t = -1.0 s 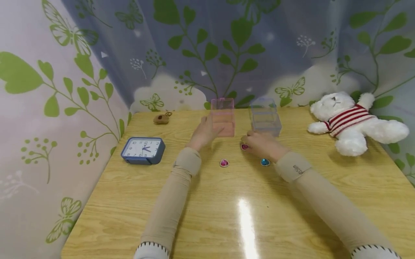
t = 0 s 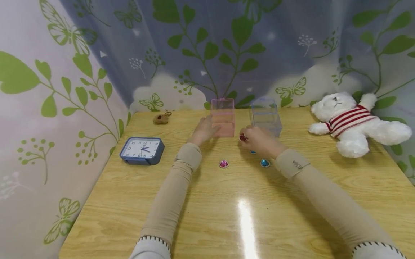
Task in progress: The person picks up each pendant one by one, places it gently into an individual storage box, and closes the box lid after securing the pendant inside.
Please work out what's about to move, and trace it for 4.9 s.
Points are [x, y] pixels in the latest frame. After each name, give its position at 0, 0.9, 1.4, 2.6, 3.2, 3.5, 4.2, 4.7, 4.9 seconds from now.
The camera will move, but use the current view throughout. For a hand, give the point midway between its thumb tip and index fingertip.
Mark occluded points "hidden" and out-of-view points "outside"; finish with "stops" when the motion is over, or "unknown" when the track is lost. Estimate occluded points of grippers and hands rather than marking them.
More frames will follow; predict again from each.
pink heart pendant: [243, 137] [232, 118] [226, 117] [220, 119] [218, 122] [217, 121] [218, 125] stops
right hand: [240, 140] [229, 120] [225, 120] [217, 121] [215, 126] [214, 125] [221, 116] [224, 138] [222, 148]

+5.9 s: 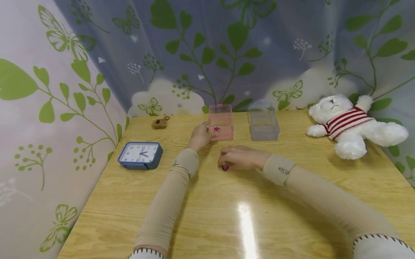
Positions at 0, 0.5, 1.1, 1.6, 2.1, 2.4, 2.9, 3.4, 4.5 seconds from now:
pink heart pendant: [225, 168] [222, 167] [224, 143] [227, 128] [227, 119] [226, 118] [226, 118] [224, 121] [226, 129]
right hand: [223, 168] [224, 166] [223, 143] [227, 129] [226, 122] [226, 121] [225, 120] [223, 123] [225, 126]

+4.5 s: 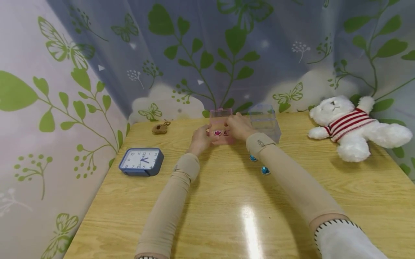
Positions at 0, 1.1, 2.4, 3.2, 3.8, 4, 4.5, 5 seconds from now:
blue heart pendant: [254, 158] [254, 158] [254, 158] [254, 158] [254, 156] [253, 156] [254, 156] [254, 147]
left hand: [214, 130] [214, 131] [215, 126] [251, 145] [254, 156] [252, 158] [252, 157] [253, 147]
right hand: [225, 130] [251, 111] [267, 126] stops

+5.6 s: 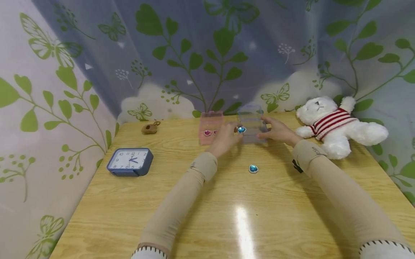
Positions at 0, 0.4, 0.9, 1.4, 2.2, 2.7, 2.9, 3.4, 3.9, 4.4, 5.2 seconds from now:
blue heart pendant: [241, 129] [242, 125] [245, 122] [248, 125] [249, 127] [246, 130] stops
left hand: [241, 131] [242, 126] [244, 124] [247, 126] [247, 130] [244, 129] [244, 127] [248, 112] [249, 125] [249, 140] [255, 165]

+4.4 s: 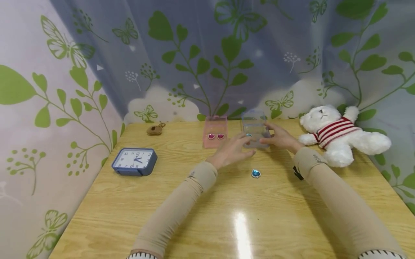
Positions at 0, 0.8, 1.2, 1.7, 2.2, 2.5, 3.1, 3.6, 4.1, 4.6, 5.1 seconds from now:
blue heart pendant: [255, 173] [257, 173] [256, 173] [257, 172] [259, 163] [260, 152] [257, 134] [258, 133] [261, 133] [261, 132] [258, 141]
left hand: [253, 145] [258, 170] [257, 173] [256, 173] [258, 163] [260, 151] [258, 135] [258, 133] [261, 133] [261, 132] [258, 134]

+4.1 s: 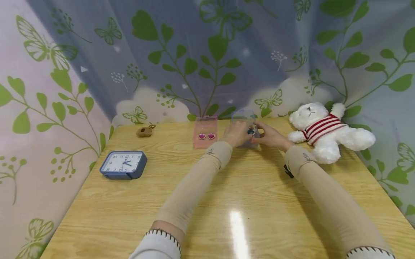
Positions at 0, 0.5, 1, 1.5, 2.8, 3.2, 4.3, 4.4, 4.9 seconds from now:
blue heart pendant: [251, 132] [251, 131] [248, 141] stops
left hand: [251, 132] [251, 131] [249, 133] [240, 121] [233, 114] [234, 114] [240, 132] [239, 133] [239, 137]
right hand: [250, 130] [249, 130] [250, 130] [252, 124] [255, 108] [254, 109] [250, 130] [250, 131] [250, 135]

